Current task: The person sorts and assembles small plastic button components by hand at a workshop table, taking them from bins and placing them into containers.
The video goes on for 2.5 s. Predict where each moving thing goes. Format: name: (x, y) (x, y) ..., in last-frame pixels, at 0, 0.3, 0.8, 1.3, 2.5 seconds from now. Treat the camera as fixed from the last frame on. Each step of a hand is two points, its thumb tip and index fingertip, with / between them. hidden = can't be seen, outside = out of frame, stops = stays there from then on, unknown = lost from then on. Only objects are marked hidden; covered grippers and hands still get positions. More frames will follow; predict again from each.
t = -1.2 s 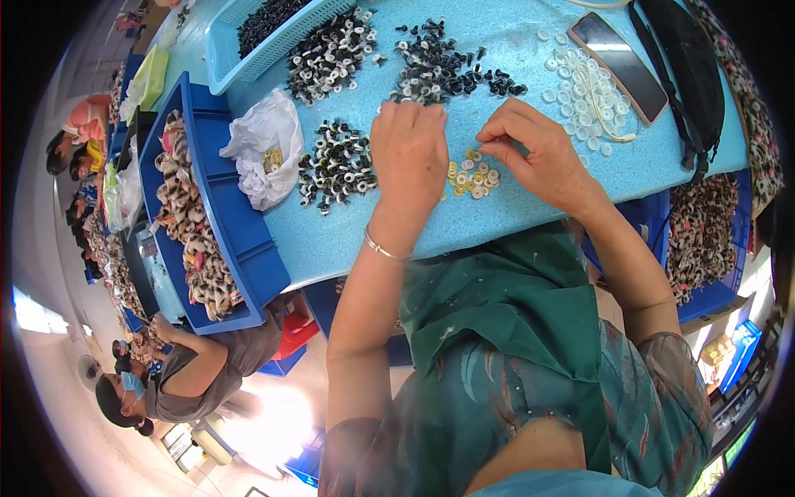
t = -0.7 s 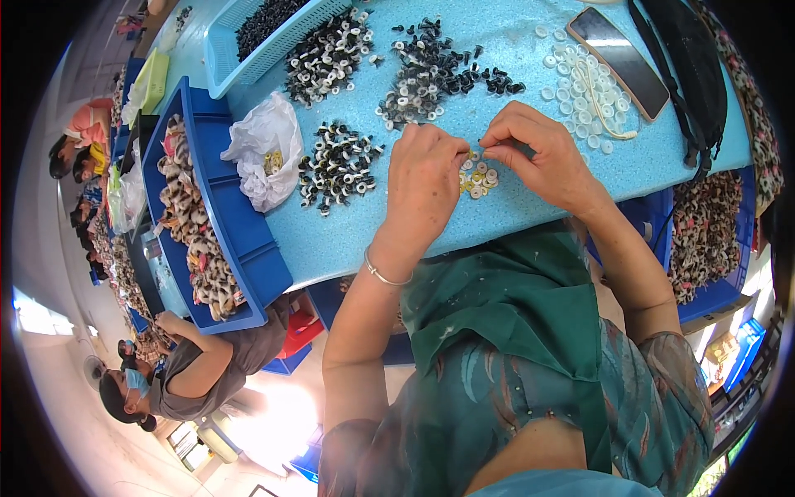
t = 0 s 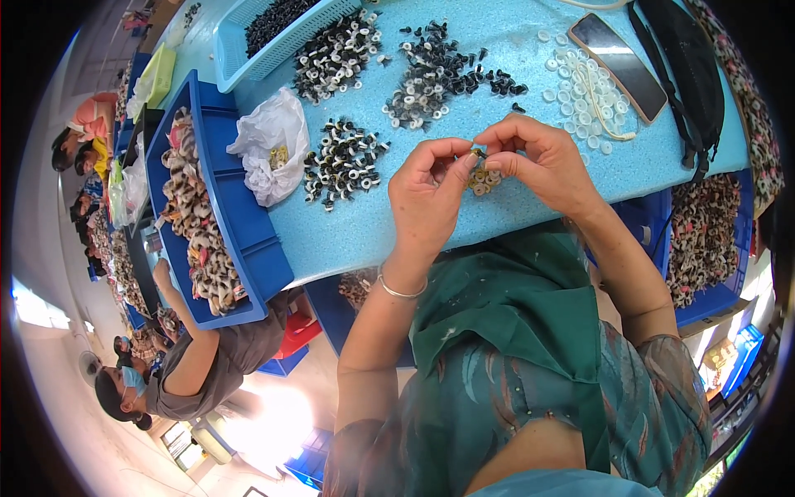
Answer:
black plastic stud with white ring: (477, 152) (483, 151) (479, 153) (462, 136) (455, 135)
black plastic stud with white ring: hidden hidden (442, 113) (443, 118) (476, 177)
left hand: (473, 158)/(467, 146) (476, 155)/(474, 147) (438, 127)/(437, 119) (431, 124)/(427, 117) (467, 171)/(468, 168)
right hand: (489, 164)/(479, 142) (490, 159)/(484, 143) (488, 157)/(494, 149) (484, 151)/(487, 141) (482, 191)/(486, 172)

